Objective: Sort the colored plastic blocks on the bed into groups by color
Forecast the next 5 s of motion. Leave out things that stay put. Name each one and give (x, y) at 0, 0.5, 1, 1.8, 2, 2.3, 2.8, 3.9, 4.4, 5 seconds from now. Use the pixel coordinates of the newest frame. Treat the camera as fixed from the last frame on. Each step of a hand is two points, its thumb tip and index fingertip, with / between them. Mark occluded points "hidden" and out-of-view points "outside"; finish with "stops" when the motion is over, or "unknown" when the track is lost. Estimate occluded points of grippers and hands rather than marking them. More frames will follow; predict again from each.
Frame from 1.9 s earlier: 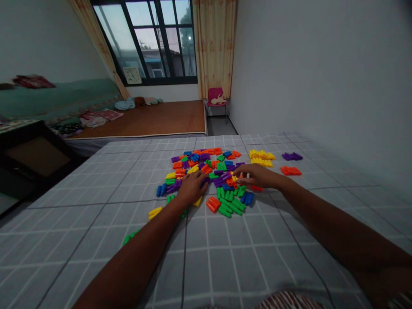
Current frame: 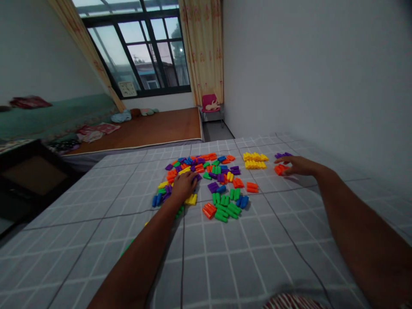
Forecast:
orange plastic block: (238, 183) (237, 183) (272, 156) (274, 173) stops
orange plastic block: hidden hidden hidden hidden hidden hidden hidden (239, 177) (284, 160) (275, 172)
right hand: (282, 172)/(276, 163) (242, 188)/(235, 181) (273, 163)/(268, 155) (280, 177)/(273, 171) (284, 178)/(273, 166) (293, 178)/(282, 167) (229, 183)/(223, 178) (242, 183)/(233, 178) (286, 164)/(281, 157) (280, 179)/(274, 169)

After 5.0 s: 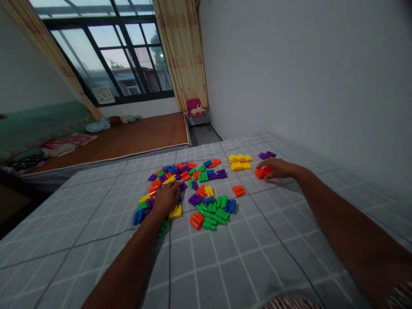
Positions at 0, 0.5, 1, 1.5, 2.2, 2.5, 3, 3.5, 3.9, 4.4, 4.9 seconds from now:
orange plastic block: hidden hidden (183, 170) (186, 169) (209, 162) (274, 144) (280, 168) (282, 168) (280, 169) (282, 169) (269, 171)
left hand: (180, 189)/(183, 184) (186, 199)/(192, 196) (163, 188)/(164, 183) (165, 189)/(168, 187) stops
right hand: (265, 179)/(259, 170) (215, 179)/(210, 177) (184, 204)/(179, 201) (189, 166)/(192, 166) (210, 167)/(206, 159) (275, 143)/(275, 139) (284, 173)/(273, 166) (287, 173)/(276, 167) (279, 175)/(271, 168) (286, 174)/(278, 168) (267, 175)/(264, 172)

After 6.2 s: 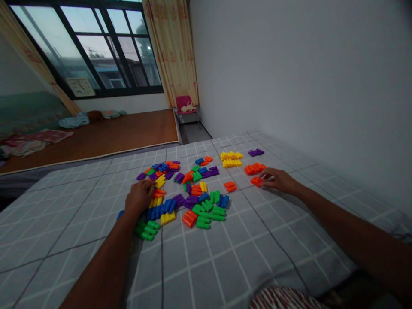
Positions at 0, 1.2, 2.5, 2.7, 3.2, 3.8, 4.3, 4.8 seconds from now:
orange plastic block: (230, 186) (258, 173) hidden hidden hidden hidden hidden hidden
orange plastic block: (174, 167) (174, 167) (174, 167) (169, 168) (250, 158) (267, 175) hidden hidden
orange plastic block: (189, 219) (189, 219) (189, 219) (189, 219) (189, 219) (189, 219) (189, 219) (172, 209)
left hand: (153, 187)/(156, 184) (154, 187)/(156, 185) (158, 189)/(161, 186) (156, 190)/(160, 187) (155, 188)/(159, 185) (155, 187)/(158, 185) (190, 201)/(195, 194) (182, 200)/(187, 195)
right hand: (261, 185)/(260, 180) (259, 177)/(253, 170) (175, 170)/(172, 168) (172, 180)/(170, 172) (248, 162)/(246, 156) (266, 181)/(265, 173) (233, 176)/(230, 173) (200, 186)/(193, 180)

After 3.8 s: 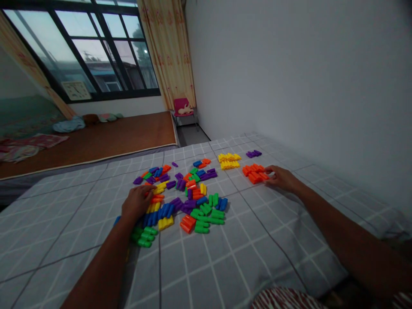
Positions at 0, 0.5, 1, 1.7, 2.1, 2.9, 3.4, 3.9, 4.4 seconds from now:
orange plastic block: (191, 184) (191, 184) (195, 184) (268, 170) (262, 174) hidden hidden hidden hidden
orange plastic block: hidden hidden hidden (187, 177) (187, 177) (188, 179) (207, 179) (265, 162) (266, 166)
orange plastic block: (188, 224) (188, 224) (170, 213) hidden hidden (167, 209) stops
left hand: (152, 192)/(154, 190) (187, 205)/(192, 198) (179, 204)/(184, 198) (181, 196)/(181, 193) (181, 198)/(182, 191) (190, 183)/(191, 175) (209, 187)/(203, 185) (168, 195)/(168, 195) (168, 198)/(168, 197)
right hand: (263, 182)/(262, 174) (230, 178)/(227, 175) (198, 189)/(190, 183) (270, 170)/(270, 169) (261, 175)/(262, 174) (219, 188)/(215, 188) (211, 183)/(206, 180) (265, 159)/(263, 158) (269, 163)/(267, 163)

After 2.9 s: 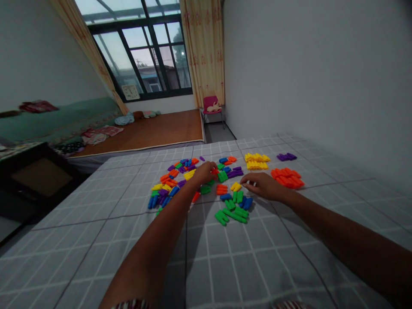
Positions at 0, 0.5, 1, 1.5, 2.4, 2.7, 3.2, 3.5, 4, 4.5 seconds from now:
orange plastic block: (214, 173) (234, 175) (301, 167) (302, 171) (302, 174) (302, 174) (302, 174) (302, 174) hidden hidden
orange plastic block: (221, 190) (221, 190) (221, 190) (221, 190) (221, 190) (221, 189) (290, 149) (303, 164) (301, 174) hidden
left hand: (216, 177)/(218, 170) (236, 182)/(229, 180) (198, 184)/(196, 183) (197, 186)/(196, 186) (190, 196)/(193, 187) (193, 195)/(195, 186) (195, 194)/(196, 187) (194, 194)/(196, 187) (195, 194)/(197, 187) (198, 196)/(204, 189)
right hand: (245, 186)/(241, 186) (237, 180)/(232, 176) (303, 164)/(299, 163) (307, 169)/(305, 168) (229, 185)/(222, 183) (224, 197)/(219, 193) (293, 149)/(291, 146) (307, 164)/(305, 161) (297, 173)/(303, 176) (249, 175)/(250, 177)

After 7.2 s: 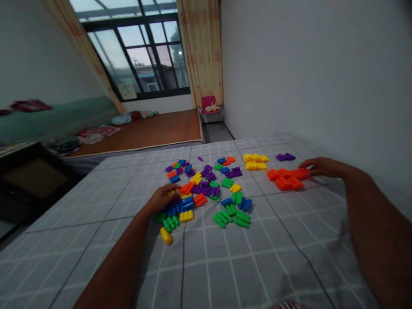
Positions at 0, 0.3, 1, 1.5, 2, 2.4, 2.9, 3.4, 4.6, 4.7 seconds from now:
orange plastic block: (172, 174) (172, 175) (199, 168) (235, 168) (303, 158) (321, 184) (305, 186) (305, 186) hidden hidden
orange plastic block: (185, 189) (185, 189) (185, 189) (188, 187) (183, 182) (177, 182) (179, 183) (185, 177) (283, 170) (281, 170)
left hand: (182, 194)/(182, 190) (167, 175)/(169, 176) (199, 178)/(198, 162) (191, 195)/(192, 183) (187, 185)/(185, 180) (185, 183)/(182, 182) (177, 181)/(180, 175) (189, 179)/(192, 179) (196, 183)/(197, 182) (194, 182)/(195, 181)
right hand: (308, 174)/(300, 171) (298, 163)/(297, 159) (202, 175)/(199, 170) (236, 170)/(233, 163) (305, 160)/(300, 155) (322, 184)/(318, 181) (310, 166)/(309, 167) (212, 180)/(208, 179) (285, 174)/(279, 167) (285, 174)/(278, 167)

